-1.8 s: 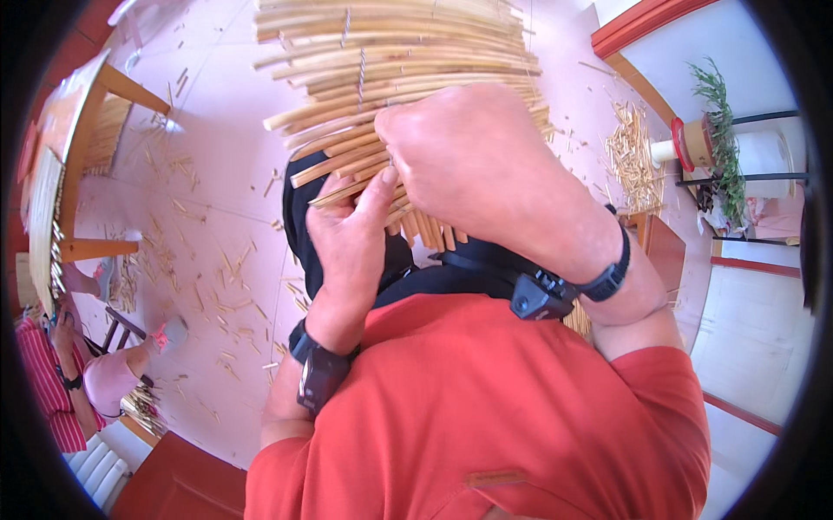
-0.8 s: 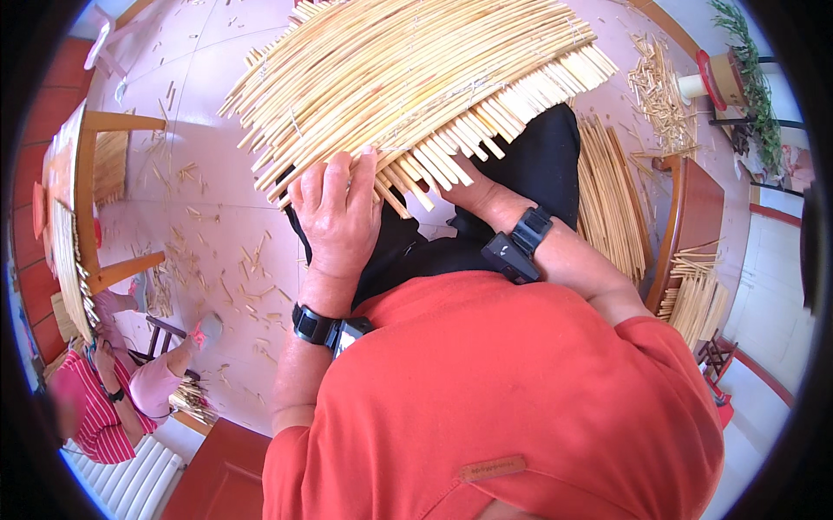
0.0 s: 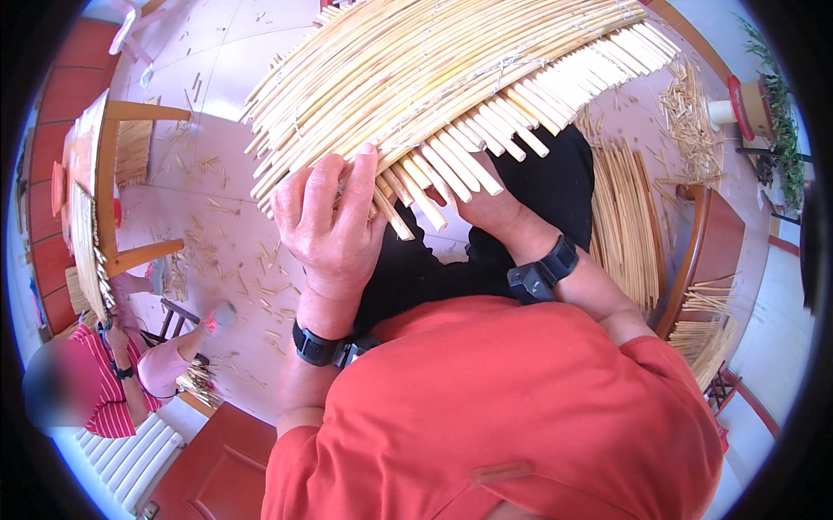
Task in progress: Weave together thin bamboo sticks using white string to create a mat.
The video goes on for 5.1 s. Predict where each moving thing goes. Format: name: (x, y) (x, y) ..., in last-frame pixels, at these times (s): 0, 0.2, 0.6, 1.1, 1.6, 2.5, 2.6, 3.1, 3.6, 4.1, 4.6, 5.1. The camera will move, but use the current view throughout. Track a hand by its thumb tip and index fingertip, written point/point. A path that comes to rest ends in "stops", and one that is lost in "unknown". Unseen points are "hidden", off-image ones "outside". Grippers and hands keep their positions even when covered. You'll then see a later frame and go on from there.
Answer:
woven bamboo stick mat: (436, 78) (425, 45) (278, 22) (273, 20) (273, 27) (273, 29) (272, 29) (270, 31) (290, 31) (435, 110) (428, 123) (429, 122)
needle threaded with white string: hidden hidden (324, 110) (261, 88) (266, 90) (268, 85) (267, 84) (267, 85) (284, 87) hidden hidden hidden
left hand: (360, 191)/(367, 155) (334, 167)/(337, 133) (233, 118)/(216, 121) (219, 115)/(212, 111) (227, 107)/(217, 107) (236, 104)/(228, 106) (235, 105)/(228, 107) (235, 108)/(229, 113) (257, 110)/(243, 118) (374, 217)/(382, 187) (367, 233)/(358, 208) (369, 221)/(353, 198)
right hand: (426, 175)/(414, 158) (399, 160)/(386, 140) (378, 139)/(360, 138) (289, 99)/(272, 79) (294, 104)/(268, 82) (306, 97)/(279, 78) (309, 97)/(287, 79) (305, 101)/(284, 84) (307, 95)/(286, 79) (427, 187)/(419, 174) (424, 197)/(406, 167) (425, 203)/(410, 166)

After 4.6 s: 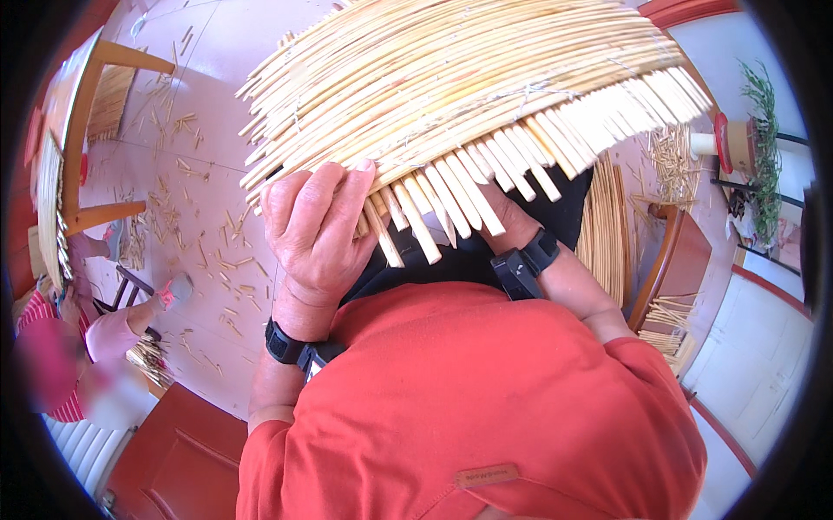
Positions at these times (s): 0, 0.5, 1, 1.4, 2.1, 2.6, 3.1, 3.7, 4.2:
woven bamboo stick mat: (456, 91) (462, 88) (477, 94) (459, 117) (468, 105) (498, 86) (474, 10) outside (439, 58)
needle threaded with white string: hidden hidden hidden hidden (449, 216) (479, 212) (433, 251) (339, 72) (372, 84)
left hand: (366, 199)/(367, 166) (372, 184)/(367, 153) (381, 208)/(367, 170) (378, 213)/(374, 177) (373, 185)/(371, 148) (358, 181)/(367, 154) (284, 128)/(256, 100) (284, 47)/(267, 36) (337, 69)/(331, 67)
right hand: (427, 171)/(409, 137) (426, 177)/(413, 138) (421, 200)/(411, 158) (415, 199)/(408, 169) (468, 218)/(441, 201) (514, 209)/(494, 207) (429, 355)/(434, 332) (370, 88)/(347, 69) (389, 92)/(377, 81)

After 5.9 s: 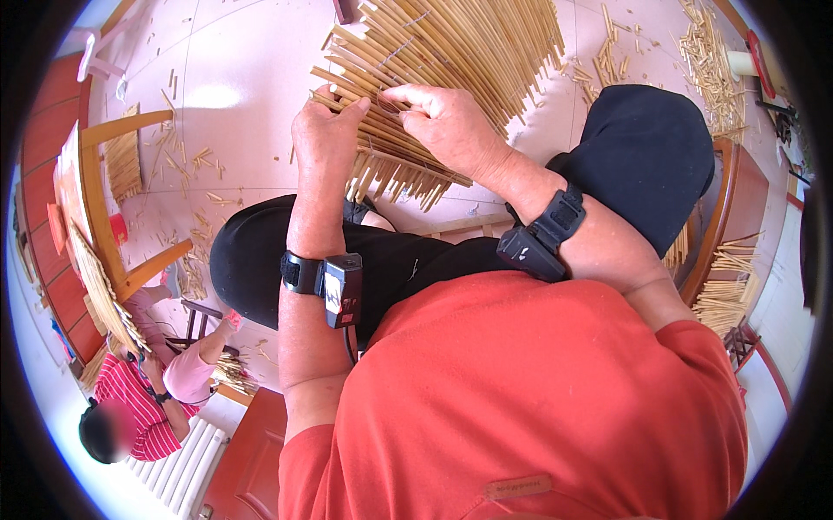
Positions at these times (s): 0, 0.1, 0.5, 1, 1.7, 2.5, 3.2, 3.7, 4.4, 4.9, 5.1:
woven bamboo stick mat: (449, 71) (449, 71) (447, 70) (448, 61) (474, 94) (466, 66) (473, 70) (474, 74) (498, 53) (396, 235) (418, 488)
needle threaded with white string: (388, 109) (387, 109) (390, 108) (424, 141) hidden hidden hidden hidden (386, 116) (337, 184) (307, 282)
left hand: (362, 102)/(354, 92) (362, 101)/(354, 91) (368, 100)/(350, 89) (392, 163)/(384, 137) (404, 193)/(408, 170) (411, 172)/(410, 144) (418, 172)/(418, 144) (424, 172)/(425, 143) (342, 232)/(334, 190) (298, 374)/(273, 367) (262, 489)/(239, 518)
right hand: (407, 113)/(388, 94) (407, 114)/(388, 96) (408, 112)/(394, 99) (439, 154)/(416, 141) (456, 167)/(454, 171) (454, 145)/(443, 144) (458, 152)/(451, 147) (466, 153)/(454, 143) (439, 207)/(426, 172) (448, 351)/(408, 301) (432, 334)/(393, 318)

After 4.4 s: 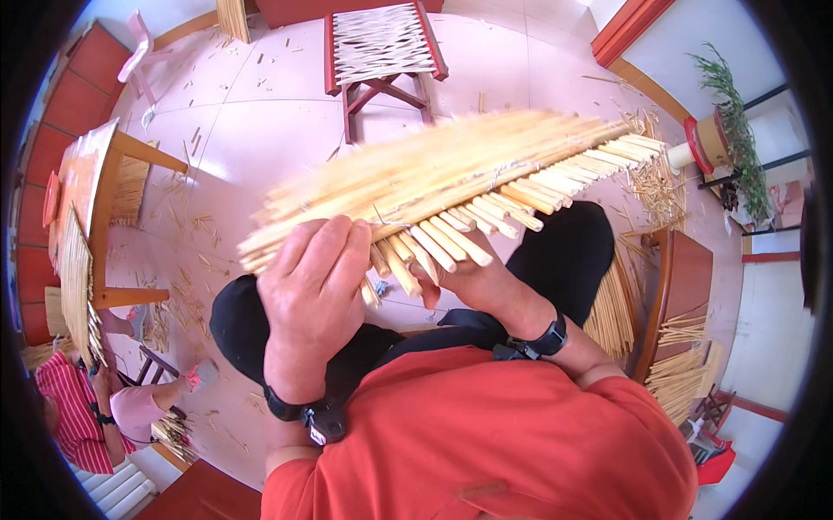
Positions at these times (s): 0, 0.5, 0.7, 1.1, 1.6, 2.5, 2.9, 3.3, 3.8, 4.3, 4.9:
woven bamboo stick mat: (449, 175) (398, 240) (411, 289) (410, 167) (405, 189) (406, 193) (403, 190) (403, 192) (398, 202) stops
needle threaded with white string: (379, 214) (348, 244) (301, 319) (330, 292) (365, 259) (382, 224) (398, 219) (408, 194) (400, 234) stops
left hand: (357, 259)/(364, 229) (323, 318)/(321, 294) (274, 388)/(261, 379) (376, 267)/(383, 247) (375, 286)/(394, 281) (371, 239)/(379, 230) (377, 242)/(383, 230) (367, 242)/(382, 233) (366, 257)/(391, 251) (366, 247)/(388, 245) (367, 247)/(386, 243)
right hand: (410, 266)/(404, 245) (414, 321)/(393, 291) (399, 344)/(376, 322) (478, 235)/(460, 212) (464, 262)/(465, 269) (376, 207)/(378, 202) (410, 158)/(402, 181) (435, 132)/(433, 142) (413, 233)/(414, 228) (409, 227)/(409, 224) (405, 225)/(408, 226)

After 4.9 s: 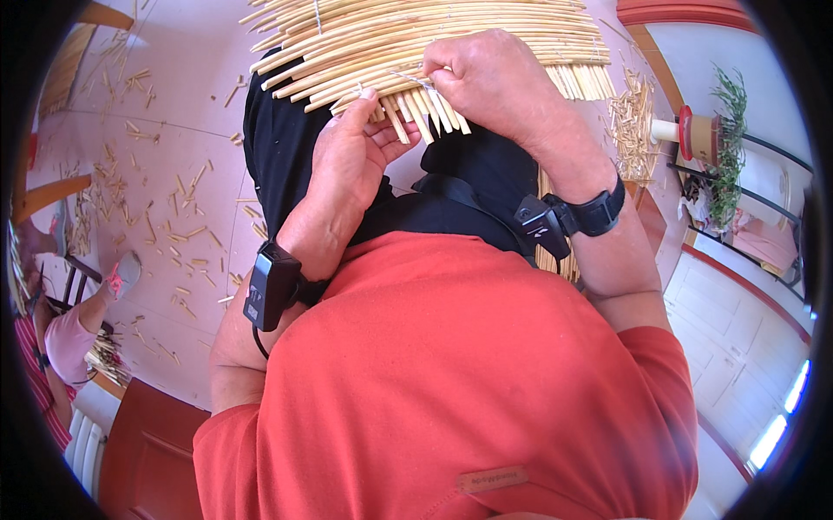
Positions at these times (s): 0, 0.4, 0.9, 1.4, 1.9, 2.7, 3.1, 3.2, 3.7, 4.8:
woven bamboo stick mat: (427, 45) (428, 46) (429, 46) (424, 46) (432, 33) (432, 31) (440, 17) (445, 15) (457, 20) (450, 29)
needle threaded with white string: (418, 81) (418, 81) (398, 70) (390, 70) hidden hidden (420, 58) (422, 59) (398, 72) hidden
left hand: (366, 91)/(390, 92) (366, 91)/(388, 91) (371, 91)/(390, 88) (372, 92)/(384, 91) (375, 92)/(387, 92) (371, 90)/(392, 91) (363, 76)/(381, 82) (361, 82)/(370, 91) (364, 86)/(381, 88) (370, 83)/(382, 78)
right hand: (438, 69)/(437, 72) (440, 70)/(439, 74) (429, 71)/(428, 70) (429, 75)/(425, 70) (417, 95)/(415, 86) (408, 87)/(399, 53) (419, 127)/(414, 147) (421, 95)/(406, 118) (408, 79)/(377, 86) (429, 87)/(424, 71)

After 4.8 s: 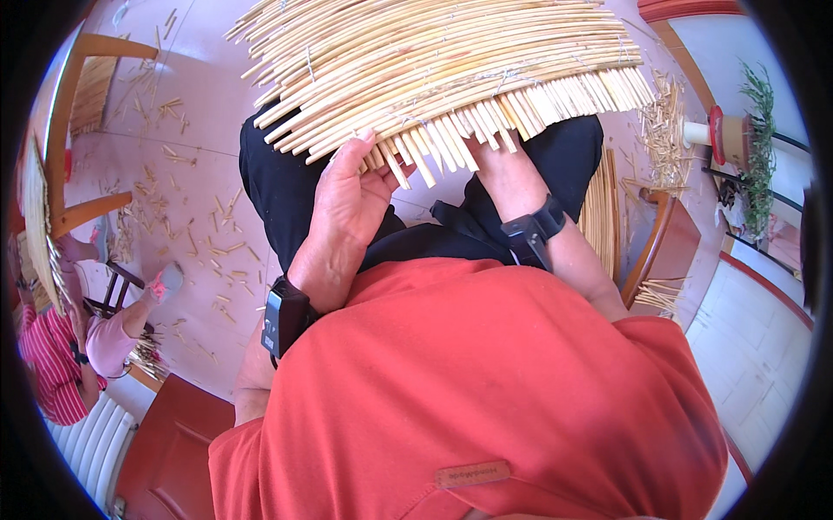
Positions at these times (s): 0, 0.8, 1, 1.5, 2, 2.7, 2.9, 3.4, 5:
woven bamboo stick mat: (436, 68) (435, 67) (435, 64) (449, 49) outside outside outside outside (431, 62)
needle threaded with white string: hidden hidden hidden hidden (345, 36) (296, 54) (301, 53) (303, 67) (341, 130)
left hand: (366, 129)/(381, 118) (385, 208)/(383, 203) (375, 190)/(371, 168) (360, 143)/(376, 109) (207, 32)/(179, 27) (210, 21)/(194, 8) (213, 24)/(202, 6) (228, 39)/(203, 23) (341, 161)/(370, 169)
right hand: (432, 120)/(429, 101) (426, 113)/(421, 105) (430, 118)/(424, 122) (433, 118)/(424, 122) (443, 73)/(445, 74) (364, 83)/(342, 44) (370, 100)/(341, 56) (367, 96)/(339, 61) (403, 116)/(384, 105)

